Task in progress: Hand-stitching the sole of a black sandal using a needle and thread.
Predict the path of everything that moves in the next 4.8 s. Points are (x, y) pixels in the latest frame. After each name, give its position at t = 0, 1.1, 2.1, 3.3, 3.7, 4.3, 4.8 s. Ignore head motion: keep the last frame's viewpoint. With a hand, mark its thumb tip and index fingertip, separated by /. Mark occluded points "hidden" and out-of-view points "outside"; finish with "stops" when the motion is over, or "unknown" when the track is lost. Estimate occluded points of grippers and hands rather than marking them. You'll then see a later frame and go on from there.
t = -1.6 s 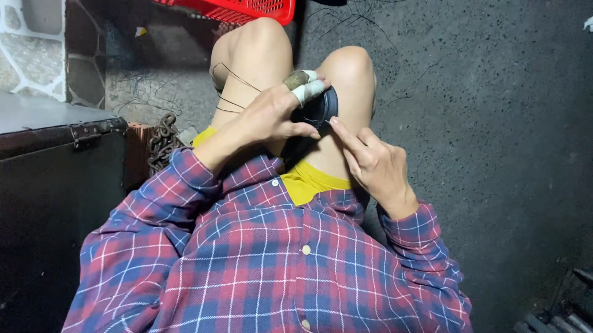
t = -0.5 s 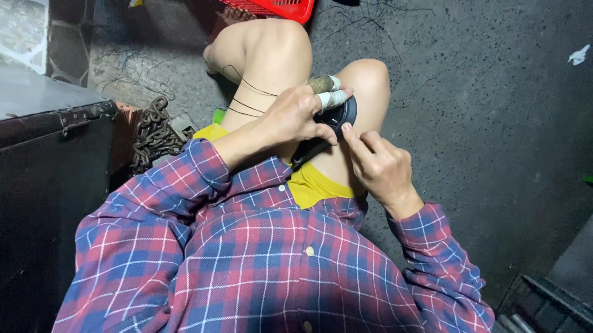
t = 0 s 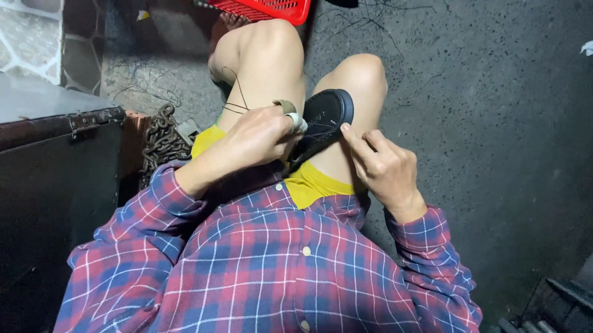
wooden-handled stitching awl: hidden (382, 165) (360, 165) (365, 133) (384, 147) hidden hidden
black thread: (239, 102) (247, 100) (246, 113) (339, 114) (279, 88) (271, 97) (245, 76)
left hand: (298, 145)/(293, 140) (327, 129)/(327, 118) (325, 125)/(325, 133) (371, 18)/(367, 27) (350, 115)/(346, 112) (211, 16)/(204, 11) (344, 110)/(346, 92)
right hand: (358, 143)/(344, 132) (369, 167)/(371, 146) (368, 158)/(359, 145) (339, 128)/(343, 132) (357, 144)/(359, 145) (361, 148)/(346, 127) (368, 143)/(348, 127)

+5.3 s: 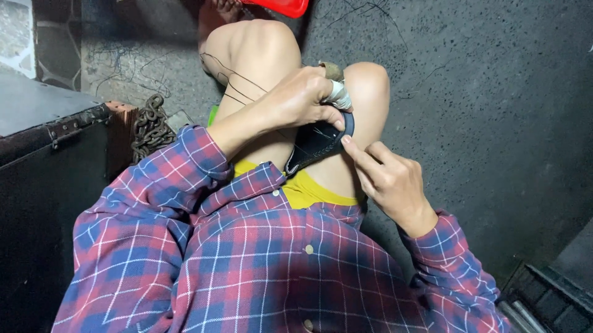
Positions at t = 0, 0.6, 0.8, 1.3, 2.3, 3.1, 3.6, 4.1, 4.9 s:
wooden-handled stitching awl: hidden hidden (367, 161) (369, 160) (380, 179) (416, 189) (538, 219) (423, 177) (376, 146)
black thread: (237, 89) (237, 105) (244, 110) (245, 113) (259, 117) (263, 115) (258, 110) (259, 105) (274, 77)
left hand: (346, 129)/(337, 106) (320, 162)/(302, 153) (310, 161)/(295, 155) (335, 140)/(329, 134) (326, 162)/(322, 154) (321, 148)/(323, 151) (308, 147)/(326, 131) (331, 148)/(330, 143) (380, 16)/(380, 29)
right hand: (359, 159)/(345, 147) (357, 158)/(348, 151) (358, 159)/(349, 151) (362, 159)/(348, 149) (354, 168)/(356, 169) (424, 178)/(423, 165) outside/(592, 172) (414, 163)/(426, 139) (342, 149)/(348, 154)

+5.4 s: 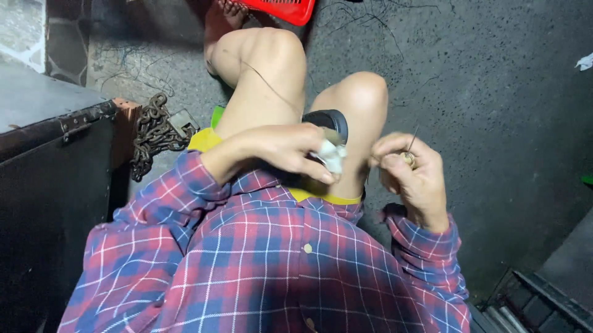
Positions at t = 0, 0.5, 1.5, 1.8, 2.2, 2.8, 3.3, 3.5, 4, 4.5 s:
wooden-handled stitching awl: (407, 159) hidden hidden hidden hidden hidden (363, 156) (392, 167) (381, 176) (349, 166)
black thread: (271, 87) (254, 115) (240, 106) (240, 106) (241, 108) (243, 122) (245, 124) (251, 123) stops
black sandal: (326, 125) (326, 125) (319, 145) (318, 141) (330, 139) stops
left hand: (326, 173)/(328, 170) (139, 54)/(110, 52) (342, 132)/(344, 115) (344, 130)/(342, 113) (319, 150)/(302, 143) (330, 152)/(337, 145) (325, 149)/(332, 125) (331, 129)/(338, 108) (332, 162)/(328, 157) (328, 151)/(327, 158)
right hand: (384, 154)/(380, 150) (372, 170)/(363, 147) (367, 159)/(350, 148) (359, 156)/(347, 148) (359, 156)/(349, 148) (359, 155)/(349, 150) (379, 173)/(361, 156) (405, 183)/(385, 157) (351, 169)/(355, 168) (354, 176)/(346, 166)

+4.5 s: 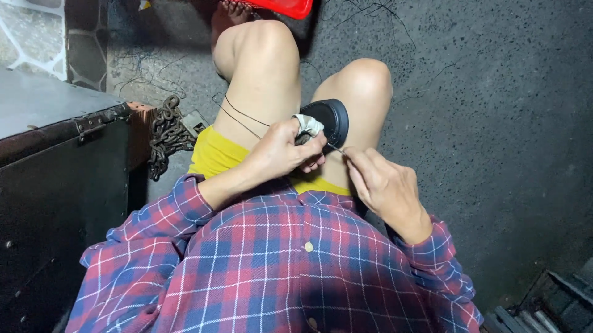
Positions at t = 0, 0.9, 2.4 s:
wooden-handled stitching awl: (347, 155) (366, 142) hidden
black thread: (248, 119) (245, 113) (265, 91)
left hand: (324, 140)/(325, 148) (322, 137)/(322, 135) (215, 69)/(218, 67)
right hand: (352, 165)/(345, 155) (348, 138)/(351, 131) (376, 139)/(361, 115)

